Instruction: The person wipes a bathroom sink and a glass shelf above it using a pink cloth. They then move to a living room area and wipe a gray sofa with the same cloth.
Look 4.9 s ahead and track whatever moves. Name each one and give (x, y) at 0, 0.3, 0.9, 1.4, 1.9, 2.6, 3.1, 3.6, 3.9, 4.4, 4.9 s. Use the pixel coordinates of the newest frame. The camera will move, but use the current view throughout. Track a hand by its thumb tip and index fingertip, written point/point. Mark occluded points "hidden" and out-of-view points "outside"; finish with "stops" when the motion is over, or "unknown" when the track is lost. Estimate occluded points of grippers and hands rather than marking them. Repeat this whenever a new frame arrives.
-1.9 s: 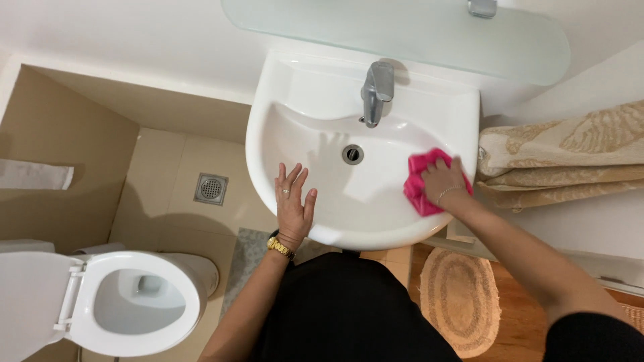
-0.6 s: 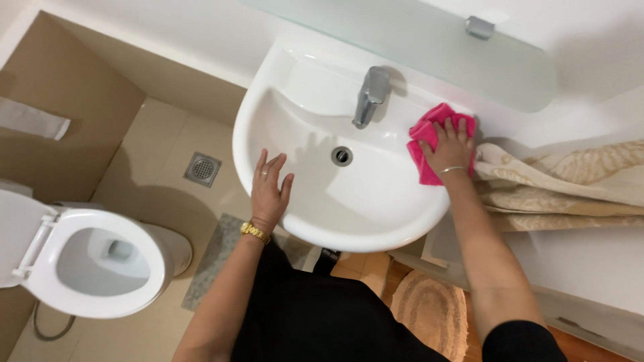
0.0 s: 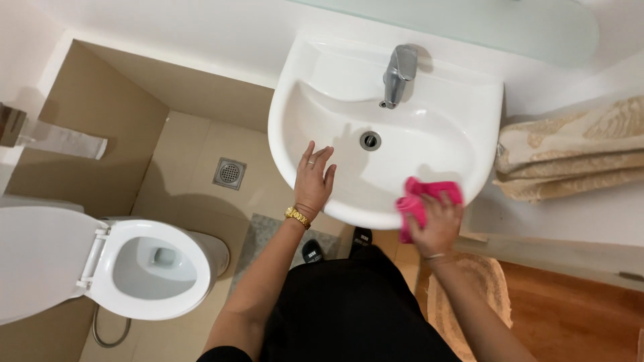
pink cloth: (425, 204) (350, 206) (463, 184) (340, 202) (331, 205) (348, 216) (356, 190) (376, 191) (346, 223) (421, 153) (363, 225)
left hand: (334, 166)/(332, 150) (323, 161)/(320, 147) (359, 181)/(359, 171) (315, 204)/(306, 192) (318, 216)/(308, 217) (348, 230)/(342, 227) (317, 222)/(302, 209) (335, 221)/(336, 219) (318, 223)/(328, 226) (321, 227)/(334, 216) (330, 229)/(321, 224)
right hand: (405, 212)/(417, 195) (325, 214)/(330, 189) (454, 199)/(461, 178) (330, 225)/(314, 208) (356, 210)/(361, 204) (361, 225)/(361, 185) (373, 175)/(370, 165) (414, 156)/(416, 148) (377, 224)/(359, 225) (441, 171)/(435, 153) (374, 219)/(366, 199)

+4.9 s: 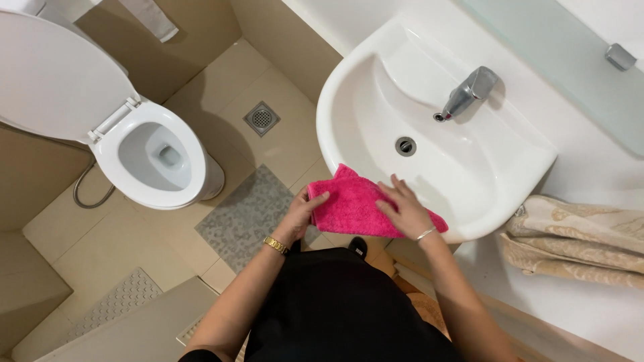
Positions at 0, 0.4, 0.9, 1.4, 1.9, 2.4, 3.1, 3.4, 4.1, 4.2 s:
pink cloth: (362, 206) (374, 206) (411, 220) (325, 163) (463, 223) (379, 195) (362, 182) (355, 178) (341, 92) (332, 104)
left hand: (332, 194)/(326, 187) (350, 192)/(351, 185) (383, 219)/(380, 178) (296, 167)/(285, 140) (382, 177)/(385, 159) (372, 184)/(368, 163) (355, 149)/(359, 128) (370, 192)/(368, 184) (344, 103)/(352, 79) (342, 117)/(347, 100)
right hand: (376, 204)/(377, 185) (394, 199)/(402, 194) (448, 232)/(463, 212) (331, 189)/(345, 155) (458, 231)/(471, 213) (370, 224)/(381, 191) (341, 209)/(367, 177) (416, 214)/(421, 205) (436, 226)/(460, 222) (434, 221)/(453, 213)

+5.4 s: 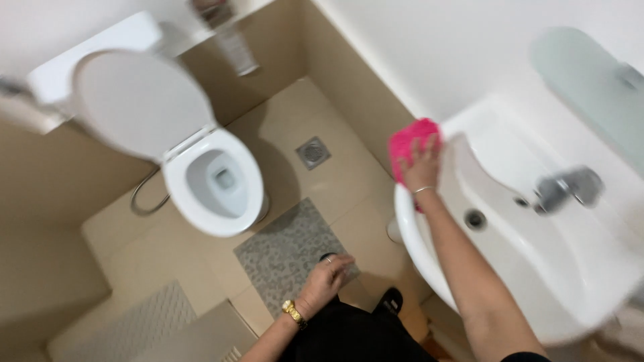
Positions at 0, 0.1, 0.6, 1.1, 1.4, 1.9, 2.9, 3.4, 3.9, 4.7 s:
pink cloth: (414, 153) (408, 166) (491, 320) outside outside outside outside outside outside outside
left hand: (341, 271)/(353, 260) (353, 252)/(364, 243) (452, 307)/(468, 310) outside outside outside outside unknown
right hand: (402, 157)/(417, 138) (392, 191)/(410, 165) (478, 337)/(489, 314) outside outside outside outside outside outside outside

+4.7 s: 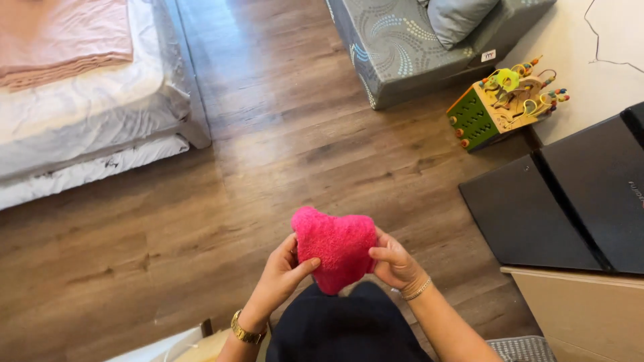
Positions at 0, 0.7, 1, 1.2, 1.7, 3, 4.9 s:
pink cloth: (334, 248) (302, 30) outside outside outside outside (386, 8)
left hand: (320, 261)/(317, 238) (308, 41)/(307, 33) outside outside outside outside outside
right hand: (369, 249)/(352, 225) (340, 67)/(345, 49) outside outside outside outside (376, 8)/(385, 1)

